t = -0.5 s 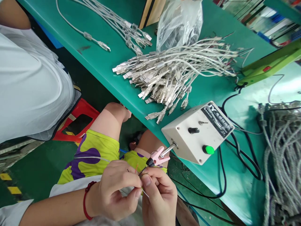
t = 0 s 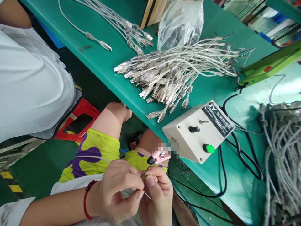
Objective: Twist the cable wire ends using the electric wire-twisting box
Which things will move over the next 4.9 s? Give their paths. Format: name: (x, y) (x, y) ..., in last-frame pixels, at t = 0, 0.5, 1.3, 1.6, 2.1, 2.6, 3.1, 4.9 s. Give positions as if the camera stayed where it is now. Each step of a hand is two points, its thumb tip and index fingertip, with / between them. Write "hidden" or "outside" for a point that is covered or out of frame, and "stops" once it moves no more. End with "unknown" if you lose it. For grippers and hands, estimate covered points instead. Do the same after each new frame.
silver USB cable: (101, 158) (98, 159) (103, 153) (104, 154) (102, 155) (96, 160) (97, 163) hidden
left hand: (139, 186)/(142, 192) (139, 189)/(142, 195) (141, 163)/(142, 168) (142, 163)/(143, 170) (140, 164)/(143, 171) (137, 175)/(137, 182) (138, 184)/(140, 194) unknown
right hand: (148, 174)/(143, 174) (149, 175)/(142, 177) (175, 150)/(159, 147) (175, 150)/(155, 145) unknown

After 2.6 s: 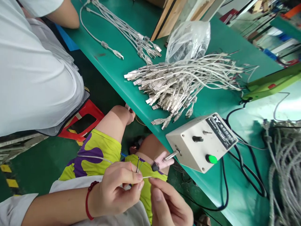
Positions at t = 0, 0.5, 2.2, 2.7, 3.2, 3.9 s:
silver USB cable: (103, 159) (104, 163) hidden (227, 93) hidden hidden
left hand: (141, 178)/(141, 185) (141, 188)/(144, 197) unknown

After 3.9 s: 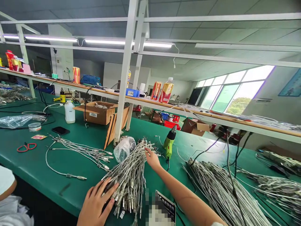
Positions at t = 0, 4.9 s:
left hand: (111, 196)/(117, 183) outside

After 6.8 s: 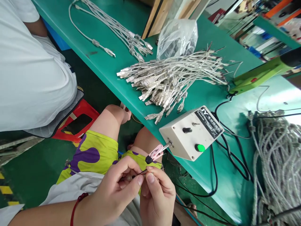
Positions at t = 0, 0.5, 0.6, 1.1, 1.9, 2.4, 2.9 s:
left hand: (143, 174)/(140, 180) (141, 171)/(136, 176) (140, 171)/(136, 175) (142, 165)/(135, 171) (142, 164)/(134, 170) (138, 161)/(136, 170) (133, 167)/(132, 172)
right hand: (149, 171)/(148, 169) (144, 171)/(140, 173) (143, 171)/(139, 174) (165, 150)/(150, 142) (165, 146)/(151, 144) (205, 169)/(202, 148) (155, 180)/(149, 172)

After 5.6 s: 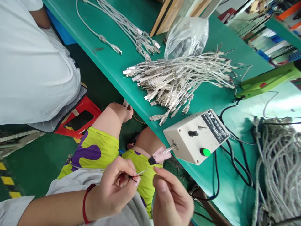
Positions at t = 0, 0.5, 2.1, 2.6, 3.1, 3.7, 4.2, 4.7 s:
silver USB cable: (100, 169) (97, 170) (106, 161) (102, 166) (102, 169) (100, 165) (104, 162) (103, 164)
left hand: (136, 175)/(135, 179) (139, 184)/(139, 185) (142, 167)/(141, 169) (140, 166)/(139, 169) (141, 181)/(142, 183) (138, 175)/(141, 179) (140, 164)/(141, 169) (139, 166)/(140, 173)
right hand: (160, 176)/(156, 169) (146, 179)/(142, 176) (169, 150)/(153, 152) (204, 163)/(202, 151) (144, 177)/(138, 175) (168, 156)/(153, 168) (168, 149)/(155, 147) unknown

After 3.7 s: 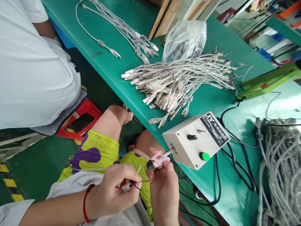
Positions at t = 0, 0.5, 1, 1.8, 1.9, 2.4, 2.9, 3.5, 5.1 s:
left hand: (137, 180)/(139, 184) (139, 168)/(140, 174) (138, 170)/(138, 177) (137, 185)/(142, 197) (137, 185)/(142, 196) (139, 184)/(141, 191) (142, 187)/(144, 187) (136, 175)/(137, 179) (137, 184)/(135, 188)
right hand: (167, 160)/(152, 172) (166, 153)/(154, 150) unknown

